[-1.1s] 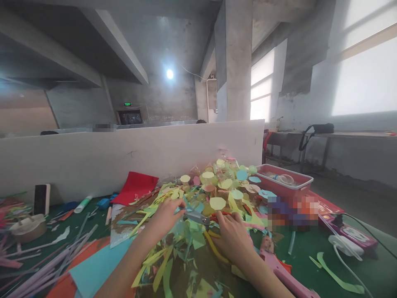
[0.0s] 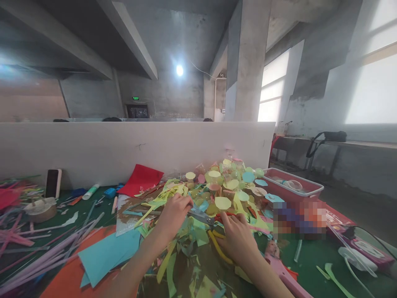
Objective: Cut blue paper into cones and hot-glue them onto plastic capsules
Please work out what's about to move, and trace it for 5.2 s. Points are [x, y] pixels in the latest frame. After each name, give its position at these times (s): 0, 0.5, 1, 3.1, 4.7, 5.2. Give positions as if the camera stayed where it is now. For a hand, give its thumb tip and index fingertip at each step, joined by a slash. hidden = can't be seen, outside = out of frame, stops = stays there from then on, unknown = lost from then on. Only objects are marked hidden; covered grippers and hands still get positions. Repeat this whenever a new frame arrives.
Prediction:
clear plastic capsule with blue paper top: hidden hidden [185, 207] [181, 200] [207, 155] [207, 157]
left hand: [189, 205]/[193, 211] [193, 209]/[196, 211] [187, 197]/[191, 199] [182, 198]/[180, 196] [208, 152]/[205, 150] [210, 157]/[208, 153]

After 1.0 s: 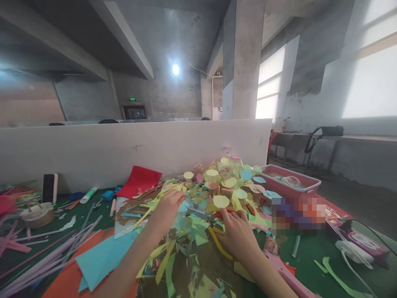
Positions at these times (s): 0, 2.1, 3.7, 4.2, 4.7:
red and yellow handled scissors: [213, 223] hidden hidden hidden [205, 239]
clear plastic capsule with blue paper top: [183, 208] [178, 201] [205, 154] stops
left hand: [184, 197]/[188, 199] [179, 199]/[178, 197] [206, 152]/[203, 150] [208, 156]/[206, 152] [191, 154]/[192, 153]

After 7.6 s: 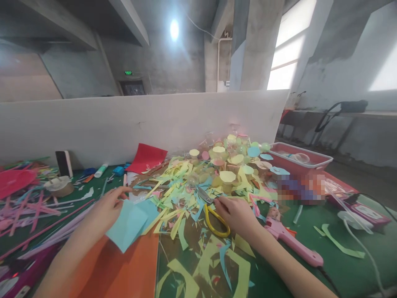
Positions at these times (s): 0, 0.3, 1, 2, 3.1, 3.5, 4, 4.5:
blue paper square: [127, 223] [184, 182] [224, 175] [223, 163] [227, 170] [225, 173] [221, 172] [221, 173]
left hand: [126, 197]/[134, 189] [180, 161]/[188, 161] [207, 167]/[213, 161] [212, 164]/[207, 170] [222, 171]/[220, 176] [225, 173]/[223, 175] [216, 165]/[214, 169] [216, 168]/[214, 171]
right hand: [216, 202]/[221, 213] [206, 201]/[205, 187] [230, 179]/[228, 180] [222, 182]/[225, 177] [243, 165]/[235, 183] [232, 170]/[232, 184] [229, 178]/[227, 173] [230, 184]/[221, 179]

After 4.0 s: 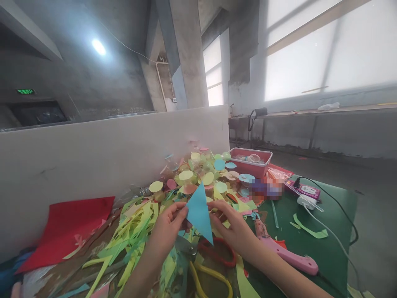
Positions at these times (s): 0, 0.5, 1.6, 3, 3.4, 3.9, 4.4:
blue paper square: [200, 212] [201, 212] [206, 207] [209, 218] [209, 217] [206, 208] [207, 209]
left hand: [192, 206]/[190, 209] [193, 211]/[190, 211] [206, 218]/[203, 224] [208, 225]/[204, 237] [206, 225]/[202, 237] [206, 217]/[202, 230] [210, 217]/[204, 230]
right hand: [212, 216]/[207, 208] [214, 221]/[203, 220] [212, 206]/[216, 218] [213, 208]/[216, 218] [212, 208]/[215, 219] [204, 224]/[204, 228] [204, 224]/[206, 231]

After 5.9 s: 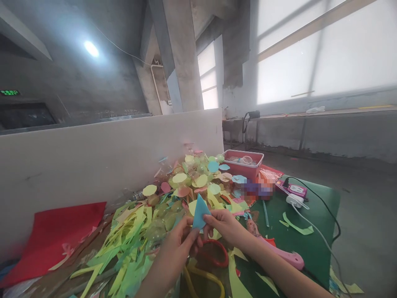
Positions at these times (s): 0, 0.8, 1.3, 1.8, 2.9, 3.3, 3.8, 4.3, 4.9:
red and yellow handled scissors: [202, 266] [202, 266] [202, 266] [202, 266] [202, 266] [202, 266] [202, 266] [192, 265] [192, 264]
blue paper square: [200, 213] [199, 211] [198, 214] [197, 220] [191, 240] [191, 240] [193, 230] [178, 208] [173, 206]
left hand: [203, 226]/[202, 232] [204, 221]/[200, 227] [200, 224]/[197, 230] [195, 223]/[194, 230] [195, 221]/[193, 229] [191, 215]/[193, 225] [184, 212]/[186, 218] [181, 215]/[182, 219] [177, 214]/[177, 214]
right hand: [202, 215]/[205, 232] [204, 211]/[205, 240] [204, 212]/[207, 235] [201, 215]/[208, 242] [194, 234]/[209, 265] [194, 231]/[208, 263] [198, 226]/[204, 253] [197, 254]/[205, 251] [203, 273]/[204, 257]

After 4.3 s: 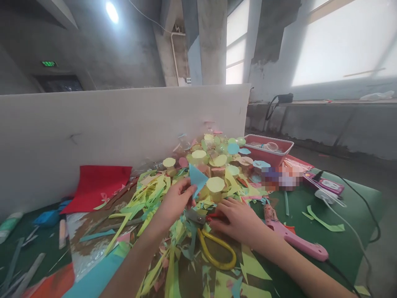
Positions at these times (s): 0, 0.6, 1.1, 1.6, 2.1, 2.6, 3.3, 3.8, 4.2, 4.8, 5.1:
red and yellow handled scissors: [206, 229] [205, 228] [209, 224] [214, 212] [217, 209] [217, 204] stops
blue paper square: [197, 179] [192, 176] [188, 170] [185, 164] [179, 162] [195, 174] [186, 169] [174, 172] [175, 165] [182, 168] [181, 167]
left hand: [201, 186]/[201, 189] [196, 184]/[195, 185] [193, 180]/[190, 179] [190, 176]/[188, 178] [185, 173]/[183, 172] [198, 183]/[199, 180] [187, 179]/[187, 182] [170, 178]/[170, 180] [176, 175]/[174, 177] [187, 176]/[182, 181] [187, 176]/[182, 183]
right hand: [211, 221]/[219, 221] [215, 237]/[216, 226] [222, 235]/[219, 224] [208, 225]/[217, 213] [208, 218]/[216, 212] [211, 213]/[221, 201] [216, 211]/[222, 203] [215, 211]/[222, 203] [212, 212]/[220, 207] [209, 208]/[214, 211] [209, 209]/[214, 212]

